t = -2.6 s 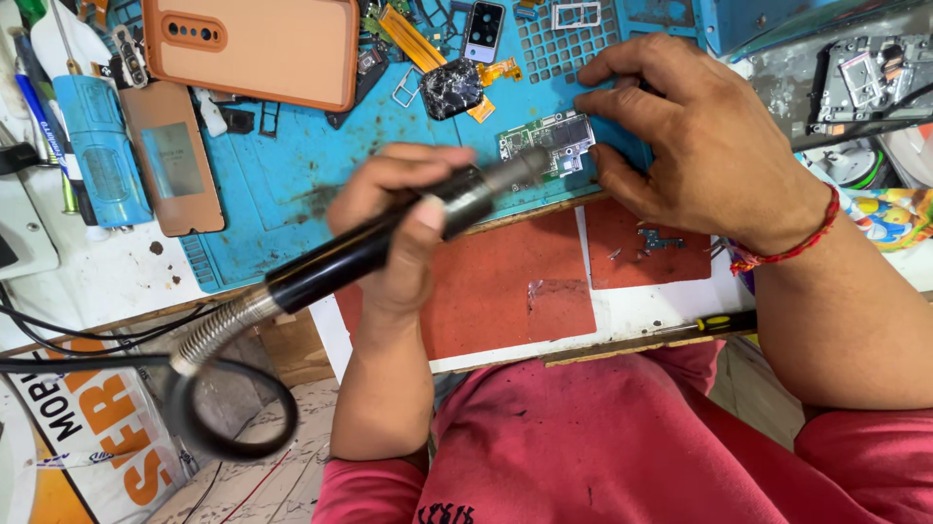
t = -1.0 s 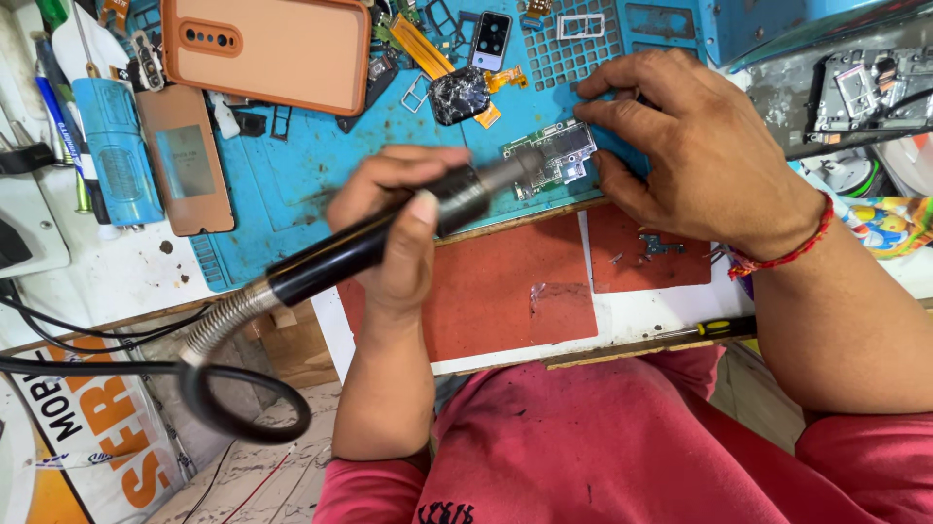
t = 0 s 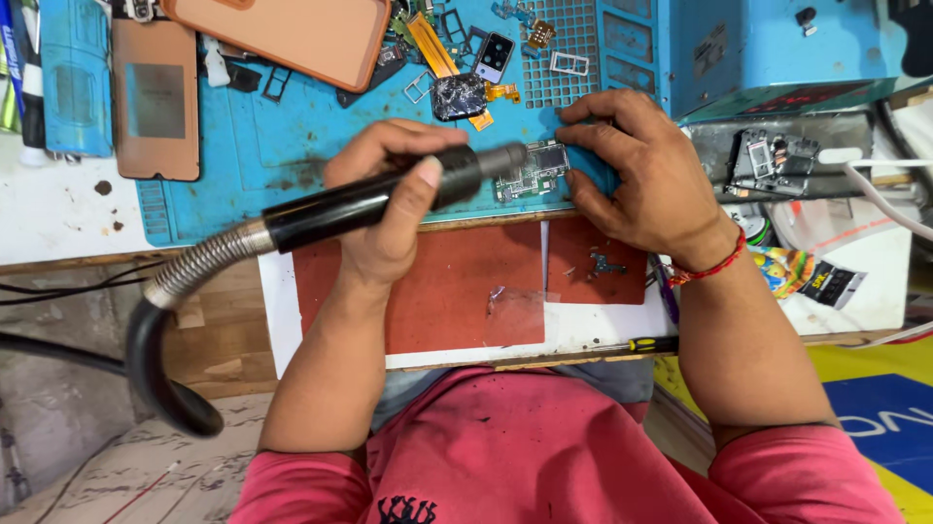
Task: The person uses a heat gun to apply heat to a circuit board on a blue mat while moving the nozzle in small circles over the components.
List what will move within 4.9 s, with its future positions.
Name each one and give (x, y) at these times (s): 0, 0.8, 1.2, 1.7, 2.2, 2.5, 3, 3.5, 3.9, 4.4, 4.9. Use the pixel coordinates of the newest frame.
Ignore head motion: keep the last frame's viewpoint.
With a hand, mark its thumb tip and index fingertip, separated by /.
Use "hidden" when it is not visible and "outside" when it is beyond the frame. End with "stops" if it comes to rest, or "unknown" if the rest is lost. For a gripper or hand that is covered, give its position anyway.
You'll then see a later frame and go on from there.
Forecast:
black hot air gun with hose: (376, 201) (374, 198) (360, 183) (376, 196) (365, 194) (348, 203) (347, 206) (369, 194) (384, 191) (359, 182) (362, 187)
left hand: (431, 170)/(438, 154) (423, 167)/(432, 153) (405, 156)/(419, 144) (428, 167)/(437, 153) (407, 172)/(420, 155) (394, 170)/(408, 154) (391, 168)/(405, 153) (420, 166)/(430, 148) (425, 161)/(434, 143) (394, 147)/(412, 134) (411, 151)/(419, 134)

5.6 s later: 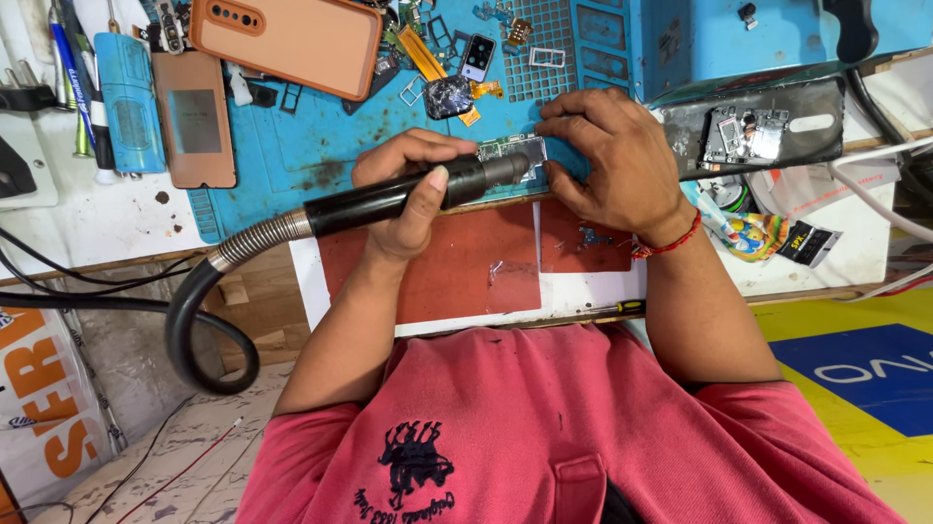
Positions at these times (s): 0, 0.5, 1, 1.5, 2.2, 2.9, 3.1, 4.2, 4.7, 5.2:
black hot air gun with hose: (398, 198) (398, 200) (403, 199) (402, 194) (388, 187) (398, 200) (388, 191) (389, 190) (385, 188) (382, 180)
left hand: (439, 168)/(445, 152) (440, 170)/(446, 155) (445, 172)/(451, 156) (440, 167)/(447, 148) (430, 162)/(439, 143) (438, 170)/(443, 152) (427, 162)/(433, 143) (429, 167)/(440, 151) (421, 161)/(434, 149) (420, 155)/(435, 144)

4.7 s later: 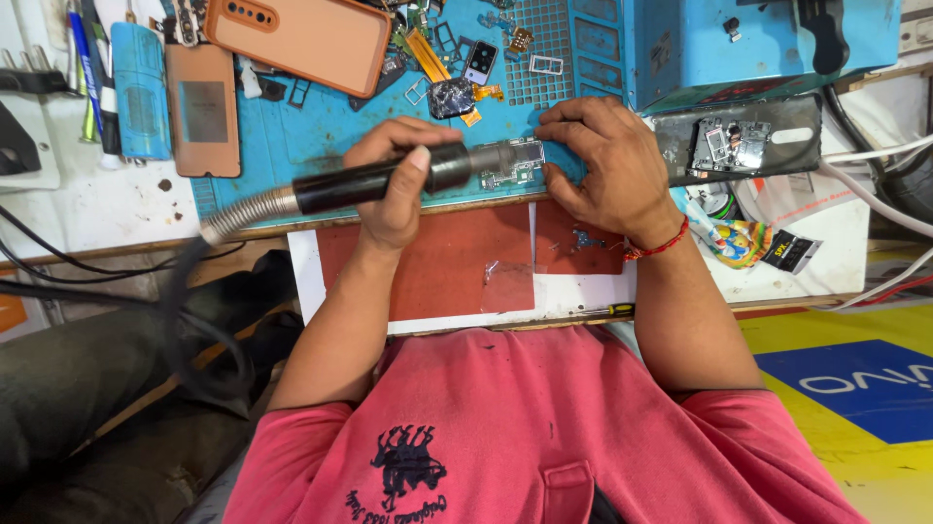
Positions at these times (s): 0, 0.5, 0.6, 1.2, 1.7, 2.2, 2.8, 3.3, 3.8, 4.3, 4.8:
left hand: (421, 154)/(434, 145) (420, 149)/(435, 140) (425, 153)/(438, 141) (438, 162)/(447, 149) (436, 158)/(445, 144) (437, 163)/(444, 147) (438, 164)/(444, 150) (434, 162)/(441, 149) (431, 166)/(440, 150) (426, 156)/(436, 143) (430, 157)/(436, 140)

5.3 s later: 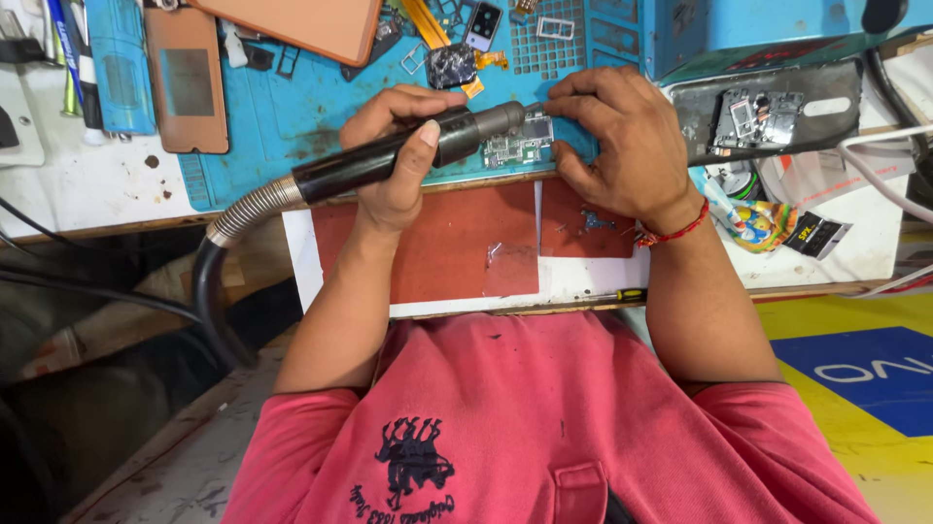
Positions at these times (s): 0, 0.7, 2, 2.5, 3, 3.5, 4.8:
black hot air gun with hose: (388, 157) (400, 170) (386, 173) (371, 164) stops
left hand: (433, 136)/(443, 117) (445, 149)/(452, 130) (424, 144)/(437, 127) (410, 133)/(424, 118) stops
right hand: (561, 145)/(553, 113) (557, 145)/(548, 109) (555, 149)/(546, 108) (556, 147)/(547, 110) (540, 163)/(536, 105) (544, 162)/(538, 115) (556, 152)/(542, 113)

